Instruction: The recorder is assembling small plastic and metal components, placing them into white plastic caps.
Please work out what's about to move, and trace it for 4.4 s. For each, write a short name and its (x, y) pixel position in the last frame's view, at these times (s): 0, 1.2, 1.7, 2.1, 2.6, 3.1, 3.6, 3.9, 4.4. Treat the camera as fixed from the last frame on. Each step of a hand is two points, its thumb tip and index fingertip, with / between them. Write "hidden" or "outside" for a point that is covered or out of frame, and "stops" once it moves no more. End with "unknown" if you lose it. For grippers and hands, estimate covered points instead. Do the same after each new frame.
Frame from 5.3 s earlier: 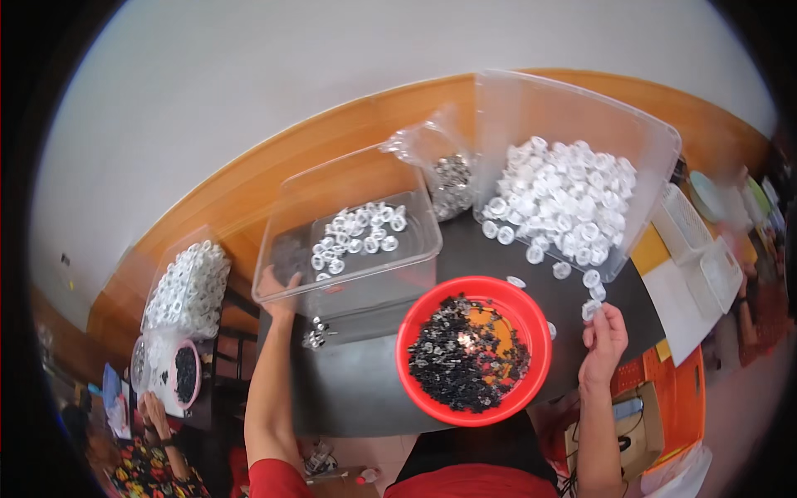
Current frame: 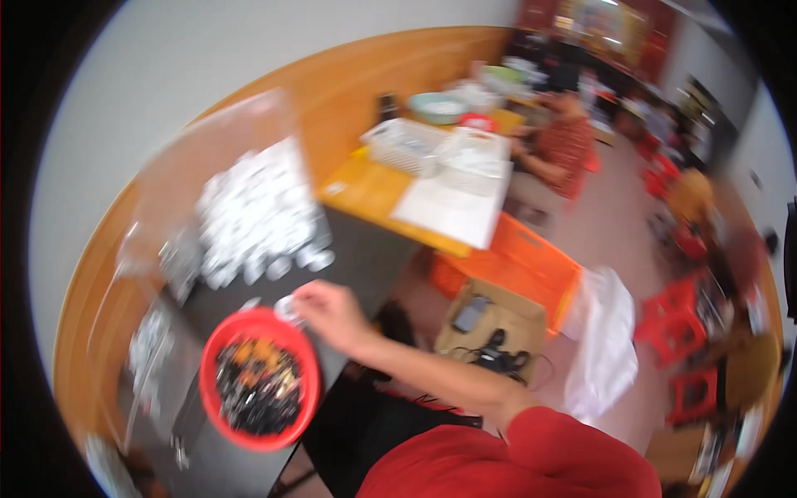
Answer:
white plastic cap: (288, 308) (256, 427) (259, 427) (257, 430) (258, 431) (262, 426) (254, 417) (248, 414) (259, 405)
right hand: (295, 304)/(295, 302) outside outside outside (336, 474)/(333, 477) (257, 336)/(256, 333) (255, 346)/(254, 343) (248, 352)/(247, 350) (250, 383)/(240, 383)

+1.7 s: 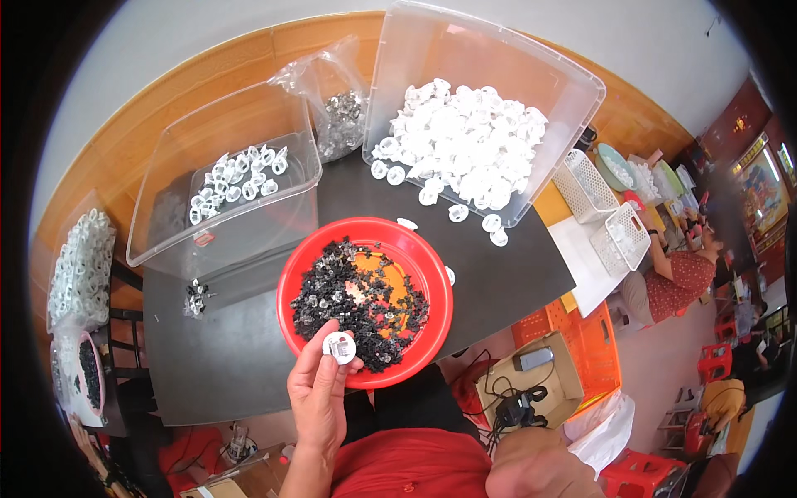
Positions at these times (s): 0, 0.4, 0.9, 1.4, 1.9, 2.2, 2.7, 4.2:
white plastic cap: (339, 347) (335, 350) (336, 350) (347, 349) (346, 336) (340, 328) (366, 330) (362, 322)
small black and metal component: hidden hidden hidden hidden hidden hidden (361, 303) (365, 319)
left hand: (329, 352)/(329, 322) (326, 354)/(327, 323) (327, 354)/(327, 324) (339, 355)/(340, 324) (336, 342)/(339, 311) (330, 325)/(337, 302) (355, 312)/(362, 310) (343, 323)/(359, 300)

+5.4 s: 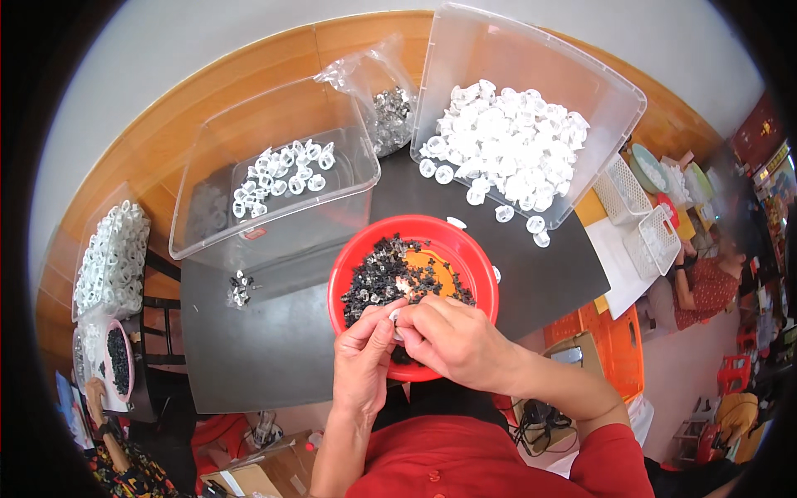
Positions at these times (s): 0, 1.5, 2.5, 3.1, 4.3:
white plastic cap: (456, 223) (454, 218) (385, 315) (392, 319) hidden
left hand: (389, 323)/(401, 303) (388, 324)/(393, 301) (359, 308)/(378, 291) (363, 309)/(381, 293) (410, 320)/(408, 316)
right hand: (408, 337)/(409, 326) (453, 218)/(451, 214) (464, 264)/(464, 259) (444, 309)/(447, 303) (432, 314)/(436, 308)

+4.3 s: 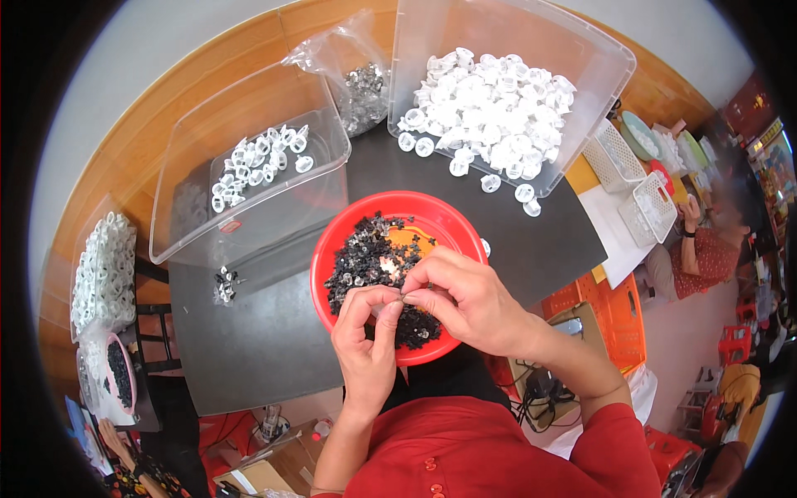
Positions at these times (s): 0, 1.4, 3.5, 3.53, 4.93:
left hand: (395, 302)/(393, 298) (391, 308)/(395, 305) (387, 305)/(385, 278) (387, 305)/(385, 279) (387, 290)/(394, 284)
right hand: (417, 295)/(420, 288) (425, 300)/(429, 291) (413, 295)/(411, 287) (415, 294)/(412, 285) (411, 295)/(402, 281)

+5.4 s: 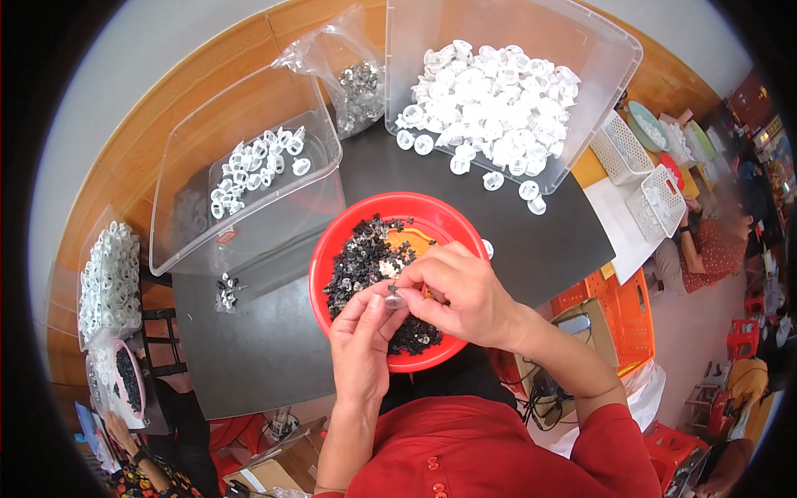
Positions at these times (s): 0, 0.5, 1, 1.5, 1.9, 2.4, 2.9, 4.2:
white plastic cap: (395, 301) (397, 299) (393, 303) (381, 308) (381, 305) (245, 151) hidden hidden
white plastic cap: (487, 249) (487, 249) (487, 249) (487, 249) (487, 249) (487, 249) (495, 233) (426, 313)
left hand: (377, 298)/(387, 282) (380, 303)/(385, 282) (384, 313)/(382, 292) (372, 315)/(367, 299) (374, 313)/(370, 301) (209, 158)/(264, 141) (399, 293)/(403, 277) (412, 323)/(405, 294)
right hand: (409, 297)/(412, 284) (419, 304)/(423, 296) (411, 320)/(418, 310) (398, 322)/(407, 314) (394, 316)/(398, 306) (505, 242)/(499, 224) (499, 239)/(500, 227) (430, 295)/(429, 291)

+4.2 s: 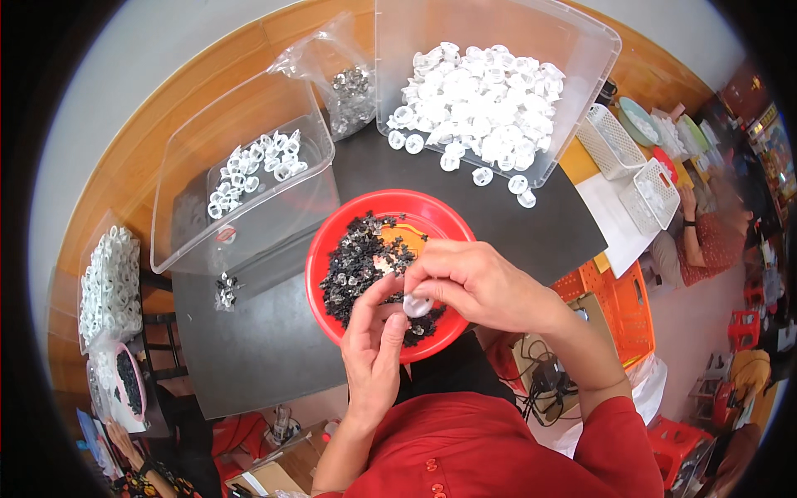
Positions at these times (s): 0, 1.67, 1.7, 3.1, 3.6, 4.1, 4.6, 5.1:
white plastic cap: (417, 303) (386, 304) (392, 303) (388, 288) (386, 289) (390, 291) (374, 296) (388, 294)
small black and metal component: hidden (393, 262) (394, 265) (393, 288) (387, 289) hidden hidden hidden
left hand: (405, 314)/(397, 287) (373, 296)/(383, 284) (377, 293)/(389, 282) (397, 308)/(379, 275) (384, 299)/(378, 271) (384, 300)/(386, 274) (369, 300)/(367, 275) (377, 295)/(380, 284)
right hand: (421, 285)/(420, 281) (404, 257)/(398, 255) (401, 263)/(395, 261) (415, 298)/(408, 292) (403, 286)/(404, 279) (405, 292)/(405, 285) (456, 234)/(454, 233) (442, 235)/(440, 233)

